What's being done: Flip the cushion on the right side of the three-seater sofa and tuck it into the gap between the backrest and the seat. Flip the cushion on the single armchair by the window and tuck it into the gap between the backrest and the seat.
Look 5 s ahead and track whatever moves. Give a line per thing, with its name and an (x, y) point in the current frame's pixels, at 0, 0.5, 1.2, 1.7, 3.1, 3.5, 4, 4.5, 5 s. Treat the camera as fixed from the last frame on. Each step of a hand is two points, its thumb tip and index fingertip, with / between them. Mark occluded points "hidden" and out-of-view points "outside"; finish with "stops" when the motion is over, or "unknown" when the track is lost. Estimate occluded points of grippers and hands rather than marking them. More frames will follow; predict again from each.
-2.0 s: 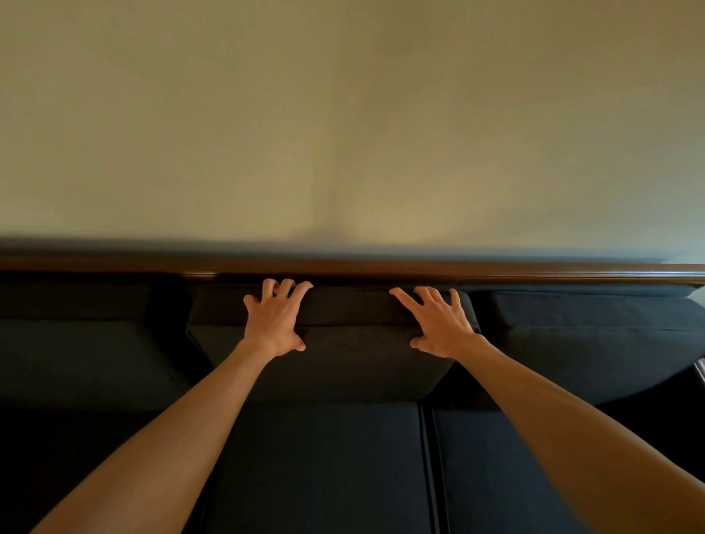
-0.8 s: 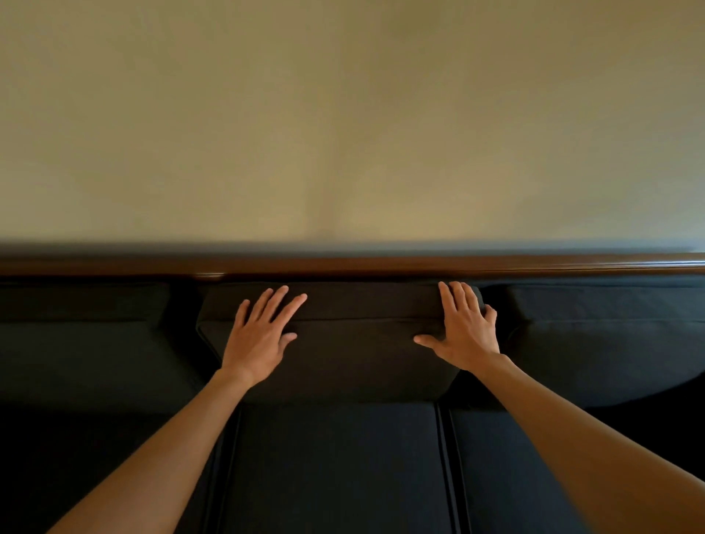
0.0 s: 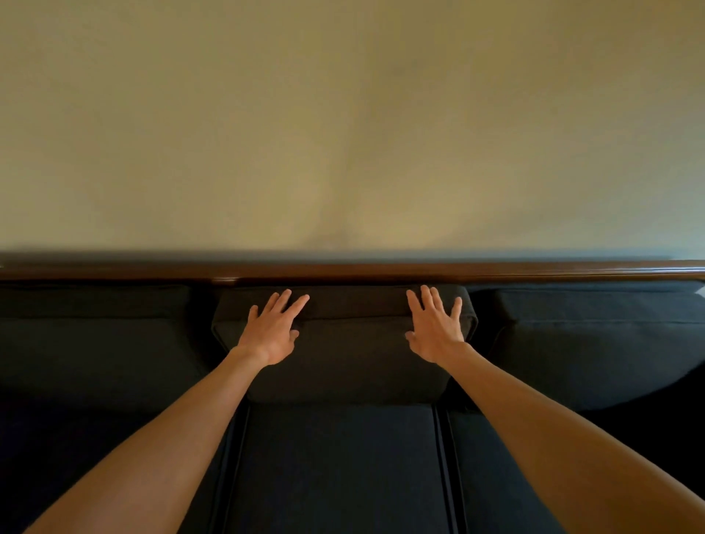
left hand: (295, 329)/(305, 292) (264, 333)/(263, 308) (21, 348)/(27, 295) outside/(13, 282) outside outside unknown
right hand: (408, 333)/(412, 288) (326, 346)/(323, 324) (131, 348)/(144, 290) (142, 348)/(152, 290) (135, 330)/(160, 290) (73, 265)/(102, 245) unknown

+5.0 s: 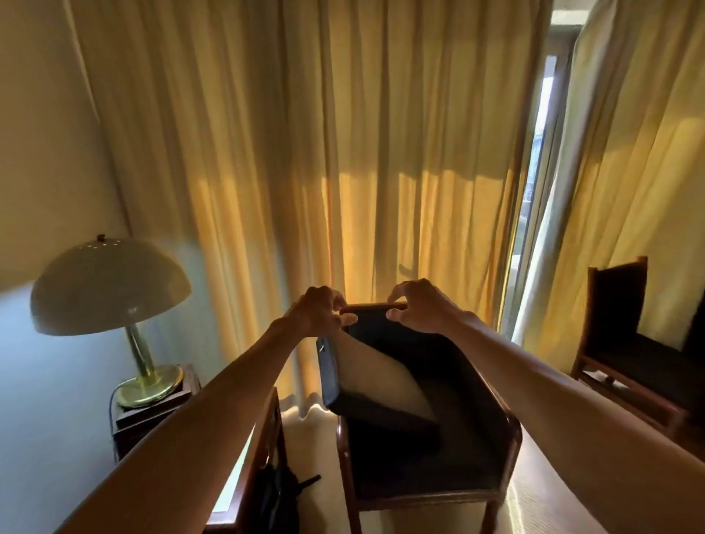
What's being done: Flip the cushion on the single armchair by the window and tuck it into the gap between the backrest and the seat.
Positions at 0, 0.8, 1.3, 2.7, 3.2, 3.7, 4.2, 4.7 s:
dark armchair cushion with zipper: (372, 383) (372, 383) (364, 390) (409, 356) (403, 357) (411, 347) (433, 364) (430, 367)
left hand: (357, 318)/(345, 307) (358, 294)/(351, 292) (345, 349)/(323, 350) (405, 316)/(397, 300) (385, 320)/(372, 301) (396, 301)/(387, 288) (432, 326)/(424, 307) (428, 331)/(415, 311)
right hand: (388, 315)/(390, 303) (379, 298)/(378, 296) (356, 349)/(347, 340) (423, 306)/(412, 299) (424, 319)/(416, 308) (411, 311)/(403, 296) (466, 320)/(458, 302) (428, 322)/(420, 306)

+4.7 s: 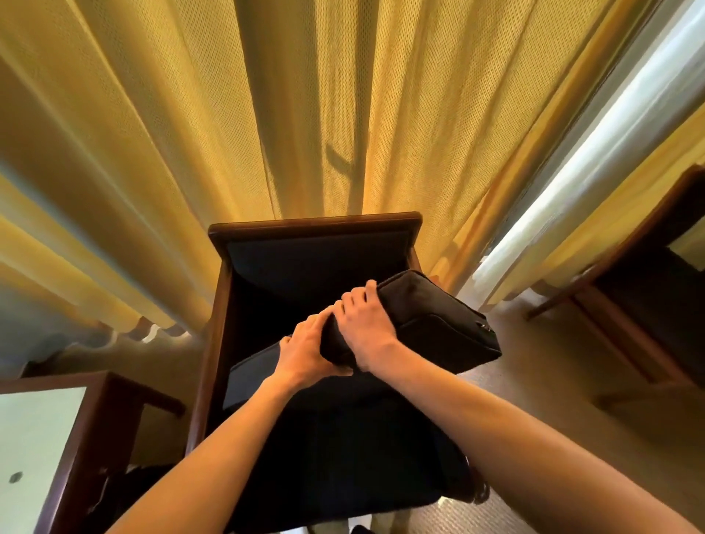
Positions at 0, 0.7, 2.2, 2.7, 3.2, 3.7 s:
dark armchair cushion with zipper: (363, 363) (328, 359) (330, 300) (323, 287) (320, 277) (321, 277)
left hand: (353, 367)/(334, 304) (295, 357)/(300, 309) (295, 301)/(297, 263) (286, 289)/(290, 248) (295, 276)/(297, 241) (272, 289)/(274, 242)
right hand: (355, 350)/(346, 299) (362, 349)/(353, 297) (366, 297)/(363, 259) (354, 284)/(354, 241) (344, 285)/(326, 241) (359, 285)/(357, 240)

